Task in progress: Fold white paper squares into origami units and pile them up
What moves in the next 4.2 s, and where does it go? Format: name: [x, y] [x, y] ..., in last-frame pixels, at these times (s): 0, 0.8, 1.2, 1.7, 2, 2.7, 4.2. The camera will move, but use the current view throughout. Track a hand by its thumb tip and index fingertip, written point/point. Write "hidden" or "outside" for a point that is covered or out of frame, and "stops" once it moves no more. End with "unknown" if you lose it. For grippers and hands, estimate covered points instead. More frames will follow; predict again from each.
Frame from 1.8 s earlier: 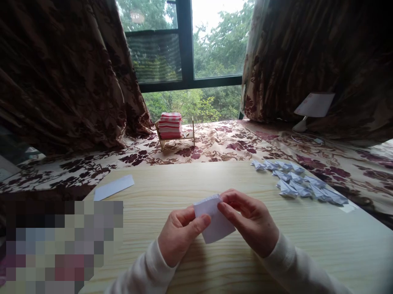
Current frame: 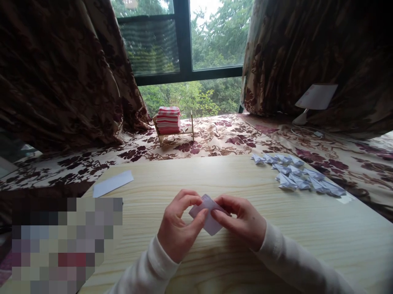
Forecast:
folded white paper: [208, 215] [208, 215] [210, 215] [210, 216] [209, 221] [207, 216] [203, 204]
left hand: [204, 209]/[206, 208] [202, 204]/[198, 206] [204, 204]/[197, 208] [203, 203]/[196, 205] [208, 208]/[209, 210] [203, 204]/[205, 213] [197, 197]/[201, 200]
right hand: [212, 214]/[208, 216] [213, 208]/[214, 213] [215, 207]/[215, 213] [215, 206]/[215, 212] [215, 209]/[215, 216] [212, 208]/[211, 207] [206, 208]/[211, 222]

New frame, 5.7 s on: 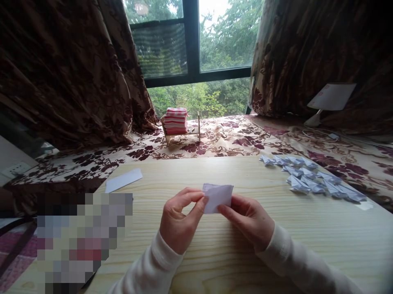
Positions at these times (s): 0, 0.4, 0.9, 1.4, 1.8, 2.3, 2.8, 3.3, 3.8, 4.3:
folded white paper: [217, 198] [224, 213] [226, 219] [228, 222] [226, 223] [228, 223] [229, 218] [231, 212] [228, 218] [228, 221]
left hand: [206, 200]/[212, 199] [216, 211]/[222, 211] [218, 213]/[224, 216] [217, 212]/[219, 217] [216, 212]/[218, 215] [219, 215]/[216, 200] [222, 218]/[224, 222] [216, 214]/[225, 215] [214, 211]/[218, 223] [216, 218]/[215, 233]
right hand: [220, 205]/[219, 207] [225, 204]/[224, 208] [223, 205]/[224, 212] [223, 205]/[226, 212] [222, 205]/[225, 210] [223, 204]/[221, 205] [228, 198]/[227, 202] [232, 194]/[232, 197] [228, 199]/[227, 203] [226, 203]/[225, 207]

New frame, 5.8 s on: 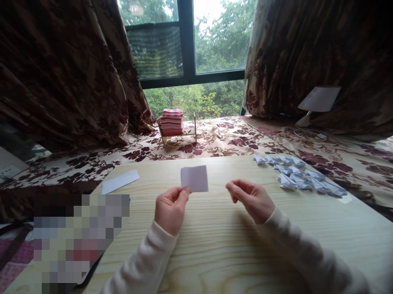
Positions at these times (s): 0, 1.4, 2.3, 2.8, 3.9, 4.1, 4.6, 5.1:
folded white paper: [195, 179] [216, 229] [215, 228] [214, 230] [210, 234] [210, 234] [210, 234] [211, 239]
left hand: [190, 188]/[188, 200] [221, 277]/[224, 250] [219, 271]/[227, 252] [218, 276]/[224, 256] [218, 272]/[221, 257] [206, 285]/[213, 264] [204, 284]/[211, 265] [204, 234]/[197, 235]
right hand: [227, 183]/[228, 191] [246, 275]/[226, 248] [238, 252]/[226, 245] [250, 260]/[225, 240] [241, 254]/[230, 237] [238, 250]/[230, 236] [236, 249]/[231, 246] [237, 248]/[231, 248]

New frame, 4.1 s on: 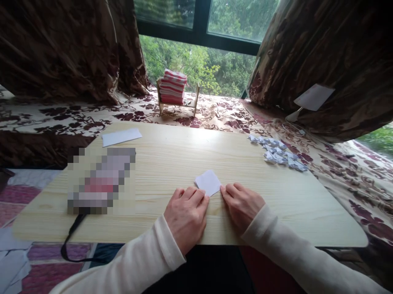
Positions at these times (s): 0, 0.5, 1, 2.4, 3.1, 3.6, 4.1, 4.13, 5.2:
folded white paper: [208, 183] [208, 183] [209, 186] [209, 157] [213, 159] [216, 159] stops
left hand: [204, 210]/[209, 200] [204, 208]/[207, 200] [202, 183]/[196, 184] [212, 156]/[210, 160] [212, 158]/[213, 163] [214, 154]/[213, 165] [212, 157]/[213, 164] [212, 157]/[213, 164] [219, 154]/[217, 161]
right hand: [226, 194]/[220, 187] [225, 194]/[220, 193] [225, 194]/[219, 195] [218, 153]/[216, 160] [217, 158]/[214, 160] [219, 155]/[213, 155] [221, 158]/[213, 158] [221, 158]/[214, 158] [219, 161]/[215, 160]

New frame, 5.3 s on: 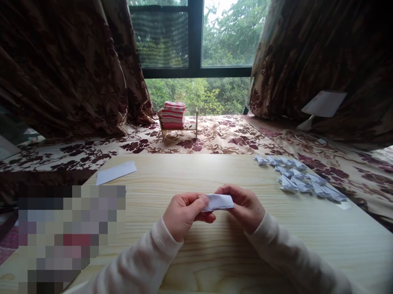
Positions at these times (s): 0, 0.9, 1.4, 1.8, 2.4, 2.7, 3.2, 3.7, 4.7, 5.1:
folded white paper: [216, 203] [214, 212] [215, 211] [215, 208] [214, 210] [213, 210] [213, 211] [214, 209] [213, 207] [231, 199]
left hand: [215, 198]/[216, 201] [221, 207]/[220, 221] [221, 208]/[221, 223] [223, 209]/[219, 222] [220, 200]/[223, 216] [219, 200]/[223, 216] [219, 202]/[224, 211] [222, 205]/[221, 214] [208, 205]/[208, 223] [193, 197]/[194, 209]
right hand: [217, 201]/[215, 200] [215, 207]/[215, 209] [215, 207]/[216, 209] [219, 198]/[214, 206] [216, 194]/[217, 206] [217, 195]/[217, 205] [217, 195]/[216, 204] [217, 196]/[217, 203] [218, 200]/[212, 197] [227, 198]/[230, 204]

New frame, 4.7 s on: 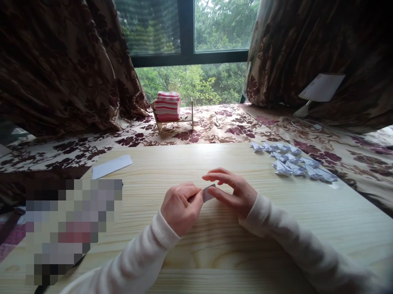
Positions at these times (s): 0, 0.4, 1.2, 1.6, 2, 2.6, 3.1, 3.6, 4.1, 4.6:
folded white paper: [208, 194] [226, 185] [221, 222] [238, 290] [238, 291] [238, 291] [241, 286] [240, 285] [241, 293] outside
left hand: [203, 192]/[203, 209] [188, 186]/[189, 197] [215, 222]/[219, 227] outside outside outside outside outside outside outside
right hand: [212, 187]/[207, 185] [221, 185]/[224, 191] [231, 218]/[225, 221] outside outside outside outside outside outside outside

